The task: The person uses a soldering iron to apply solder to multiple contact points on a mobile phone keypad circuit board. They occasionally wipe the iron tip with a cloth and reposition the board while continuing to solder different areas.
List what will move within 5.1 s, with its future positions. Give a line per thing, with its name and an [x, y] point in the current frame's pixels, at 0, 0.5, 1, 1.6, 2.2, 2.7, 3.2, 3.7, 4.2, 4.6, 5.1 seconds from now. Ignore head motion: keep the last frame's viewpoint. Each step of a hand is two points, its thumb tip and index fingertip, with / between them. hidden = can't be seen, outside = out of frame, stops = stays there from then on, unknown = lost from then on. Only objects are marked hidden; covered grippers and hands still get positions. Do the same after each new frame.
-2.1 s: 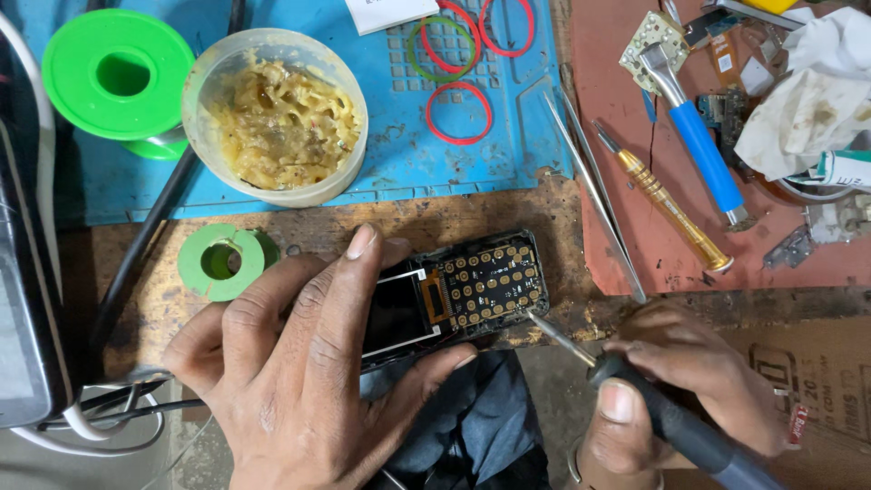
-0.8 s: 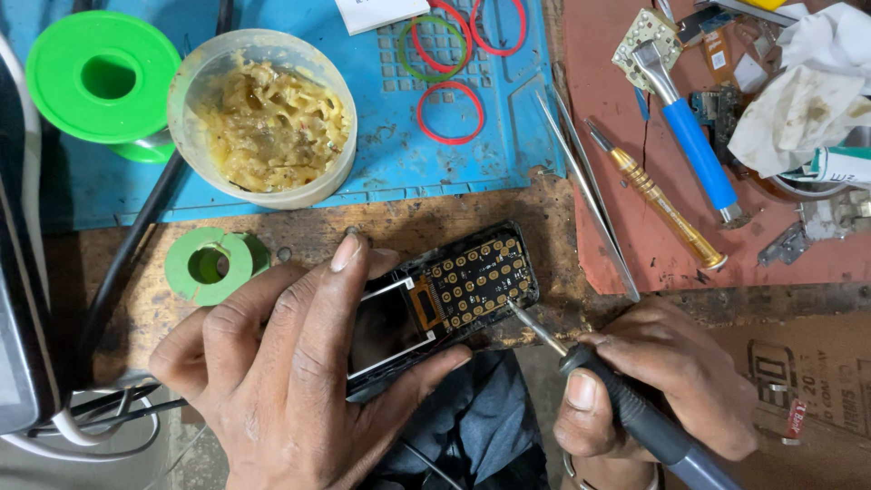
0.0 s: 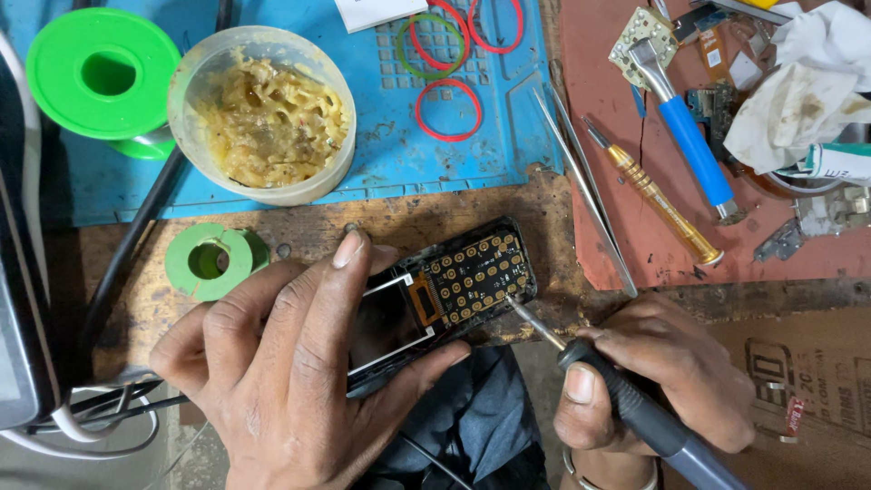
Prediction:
soldering iron with black grip: [633, 406] [653, 405] [637, 405] [626, 401] [625, 405] [634, 407] [629, 398] [635, 402] [642, 415] [595, 483] [640, 399]
right hand: [572, 371]/[607, 328] [600, 370]/[642, 326] [569, 367]/[606, 327] [555, 369]/[591, 329] [564, 377]/[596, 335] [569, 371]/[607, 329] [558, 375]/[603, 327] [567, 379]/[605, 327] [580, 376]/[609, 344] [597, 424]/[623, 398] [577, 371]/[619, 336]

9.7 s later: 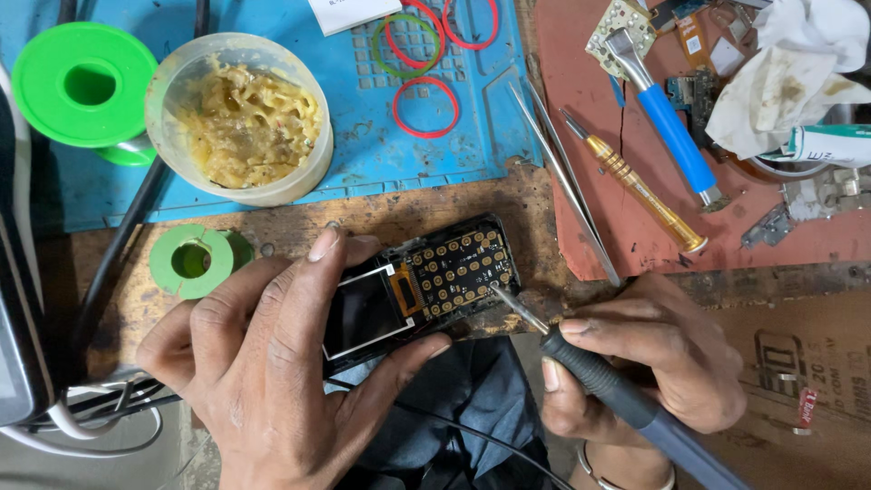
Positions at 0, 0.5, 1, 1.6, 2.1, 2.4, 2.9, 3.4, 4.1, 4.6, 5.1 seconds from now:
left hand: [433, 345]/[318, 240] [440, 342]/[305, 228] [439, 342]/[294, 222] [439, 342]/[295, 222] [438, 343]/[296, 225] stops

